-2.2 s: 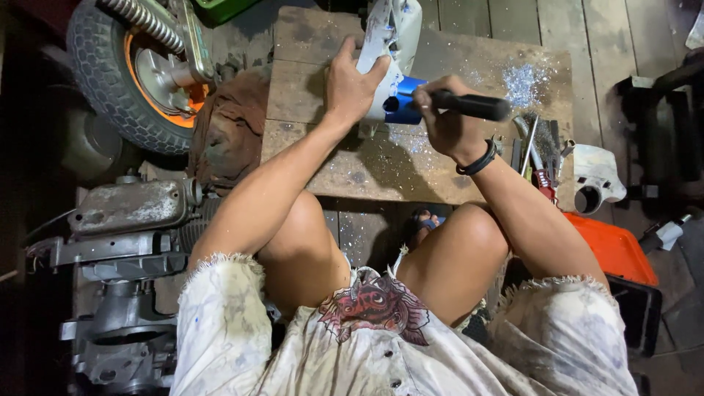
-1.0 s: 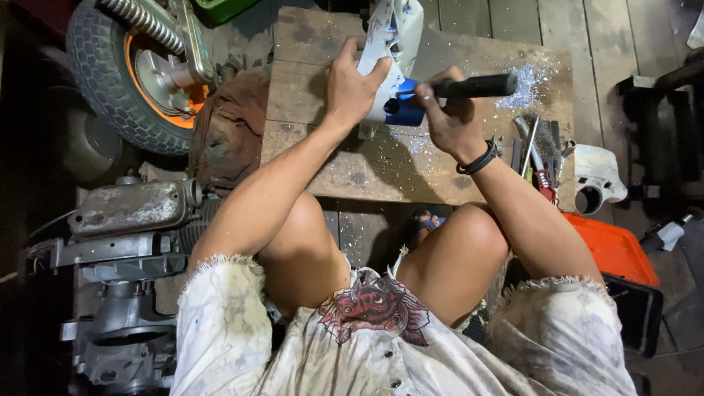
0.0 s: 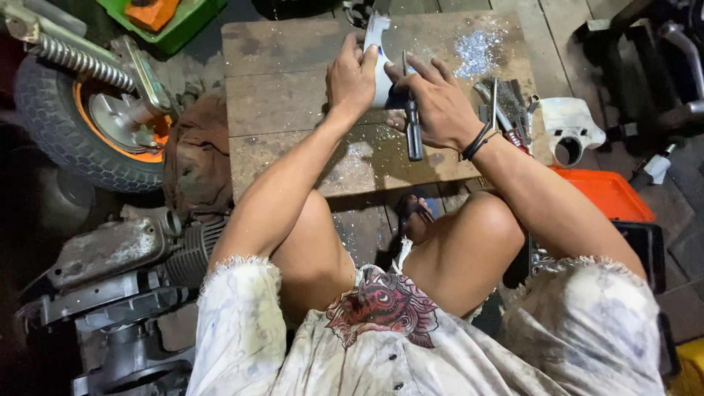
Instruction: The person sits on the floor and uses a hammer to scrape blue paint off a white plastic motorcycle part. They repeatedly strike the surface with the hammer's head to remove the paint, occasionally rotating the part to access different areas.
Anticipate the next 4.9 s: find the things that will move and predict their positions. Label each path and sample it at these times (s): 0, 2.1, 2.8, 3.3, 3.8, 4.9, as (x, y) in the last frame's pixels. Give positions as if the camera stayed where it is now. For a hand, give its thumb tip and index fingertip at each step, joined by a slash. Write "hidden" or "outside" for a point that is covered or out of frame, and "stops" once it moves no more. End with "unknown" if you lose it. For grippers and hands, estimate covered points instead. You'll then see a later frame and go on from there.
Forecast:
blue and white motorcycle handlebar housing: (380, 64) hidden hidden (322, 89) (321, 90) (347, 56)
black-handled scraping tool: (411, 116) (475, 88) (449, 118) (392, 105) (364, 114) (404, 97)
right hand: (386, 125)/(399, 88) (471, 77)/(478, 80) (428, 112)/(442, 99) (370, 107)/(382, 78) (338, 119)/(351, 105) (377, 103)/(399, 70)

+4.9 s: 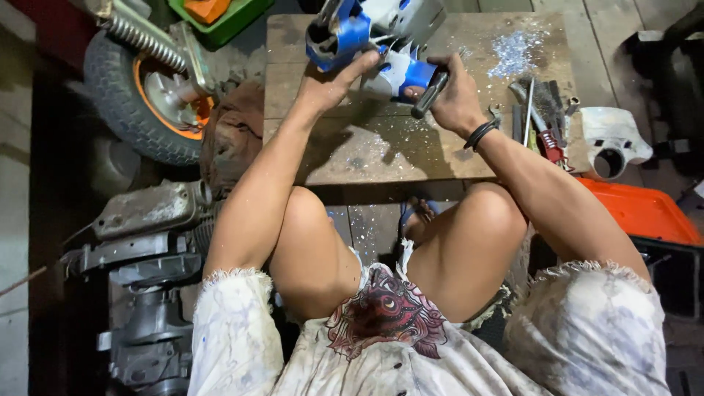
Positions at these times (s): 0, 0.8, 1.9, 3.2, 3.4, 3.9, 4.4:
blue and white motorcycle handlebar housing: (380, 44) (426, 39) (433, 18) (444, 49) (439, 47) (440, 45) (440, 41)
black-handled scraping tool: (433, 89) (464, 102) (538, 27) (551, 38) (539, 53) (511, 42) (506, 49)
left hand: (374, 61)/(365, 53) (421, 44)/outside outside (434, 66)/(425, 44) (434, 65)/(422, 48) stops
right hand: (405, 93)/(431, 62) (440, 96)/(467, 74) (486, 8)/(489, 2) (505, 9)/(512, 7) (483, 39)/(490, 36) (461, 38)/(463, 39) (457, 43)/(463, 46)

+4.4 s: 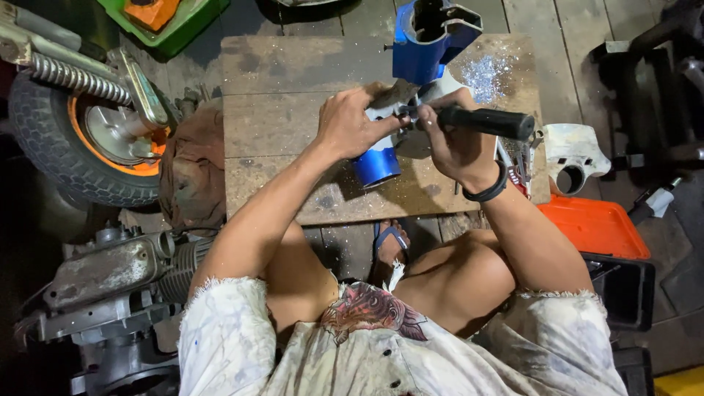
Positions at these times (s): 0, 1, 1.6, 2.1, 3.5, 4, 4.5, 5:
blue and white motorcycle handlebar housing: (406, 97) (405, 95) (402, 93) (402, 91) (395, 87) stops
black-handled scraping tool: (471, 119) (475, 114) (465, 114) (468, 110) (487, 119) stops
left hand: (402, 122)/(387, 105) (398, 121)/(383, 104) (398, 118)/(382, 101) (391, 116)/(376, 110) (390, 113)/(377, 95) (393, 114)/(380, 102) (390, 115)/(376, 108) (391, 113)/(370, 114)

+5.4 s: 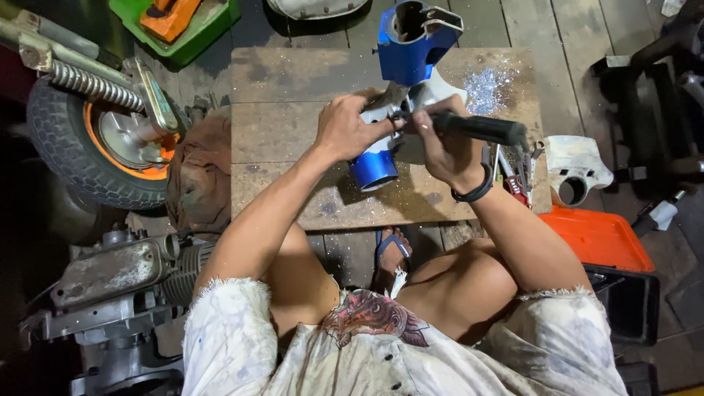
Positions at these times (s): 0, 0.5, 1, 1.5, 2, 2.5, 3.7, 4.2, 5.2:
blue and white motorcycle handlebar housing: (400, 97) (399, 98) (397, 95) (398, 96) (397, 97) (392, 97) (396, 97) (394, 98) (386, 92)
black-handled scraping tool: (464, 124) (465, 123) (475, 127) (482, 130) (468, 125) (465, 115) (460, 120) (474, 123) (451, 125)
left hand: (399, 120)/(376, 121) (394, 123)/(378, 112) (394, 119)/(380, 109) (398, 122)/(383, 113) (392, 123)/(381, 109) (395, 122)/(382, 102) (394, 124)/(382, 104) (391, 126)/(381, 102) (384, 119)/(371, 102)
right hand: (421, 112)/(425, 115) (425, 108)/(431, 112) (419, 109)/(421, 109) (425, 109)/(428, 112) (425, 107)/(427, 112) (424, 105)/(424, 111) (420, 108)/(421, 113) (424, 108)/(424, 111) (410, 113)/(411, 107)

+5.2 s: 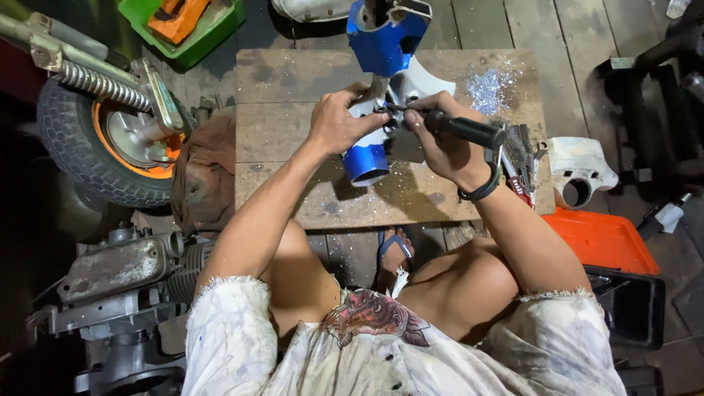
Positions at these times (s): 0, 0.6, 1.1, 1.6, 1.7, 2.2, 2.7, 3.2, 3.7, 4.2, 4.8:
blue and white motorcycle handlebar housing: (387, 92) (367, 98) (365, 96) (371, 102) (374, 105) stops
black-handled scraping tool: (451, 124) (426, 150) (427, 145) (454, 117) (455, 117) (457, 116) (459, 120) (464, 115) (461, 120) (463, 124) (443, 127)
left hand: (385, 118)/(373, 102) (368, 120)/(361, 102) (370, 121)/(360, 106) (377, 124)/(367, 107) (377, 126)/(367, 109) (375, 128)/(365, 110) (382, 130)/(372, 99) (379, 131)/(371, 99) stops
right hand: (411, 113)/(412, 107) (387, 127)/(395, 126) (387, 127)/(391, 123) (400, 110)/(408, 116) (401, 109)/(410, 118) (408, 107)/(418, 116) (405, 118)/(423, 120) (410, 113)/(426, 117) (406, 114)/(418, 118) (411, 116)/(420, 122) (402, 121)/(414, 123)

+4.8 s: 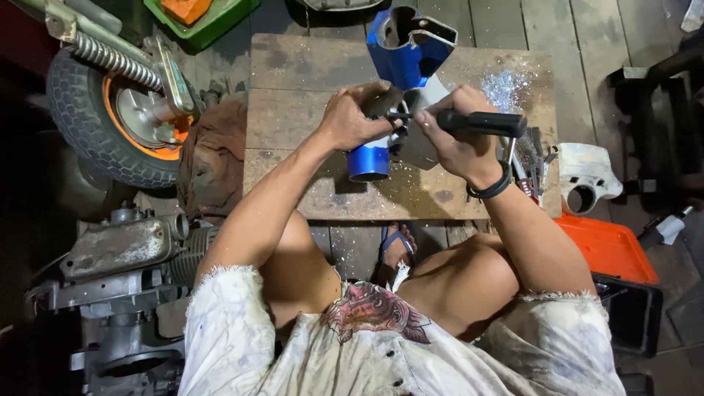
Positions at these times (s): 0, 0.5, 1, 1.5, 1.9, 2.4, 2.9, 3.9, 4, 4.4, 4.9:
black-handled scraping tool: (464, 121) (473, 121) (480, 122) (475, 124) (465, 122) (463, 122) (468, 123) (463, 118) (483, 127) (461, 120) (481, 119)
right hand: (423, 112)/(435, 115) (424, 109)/(436, 114) (434, 107)/(442, 114) (431, 111)/(439, 115) (426, 110)/(436, 115) (424, 111)/(435, 116) (429, 108)/(439, 113) (420, 104)/(438, 107) (430, 105)/(446, 107) (425, 103)/(437, 106) (438, 100)/(455, 107)

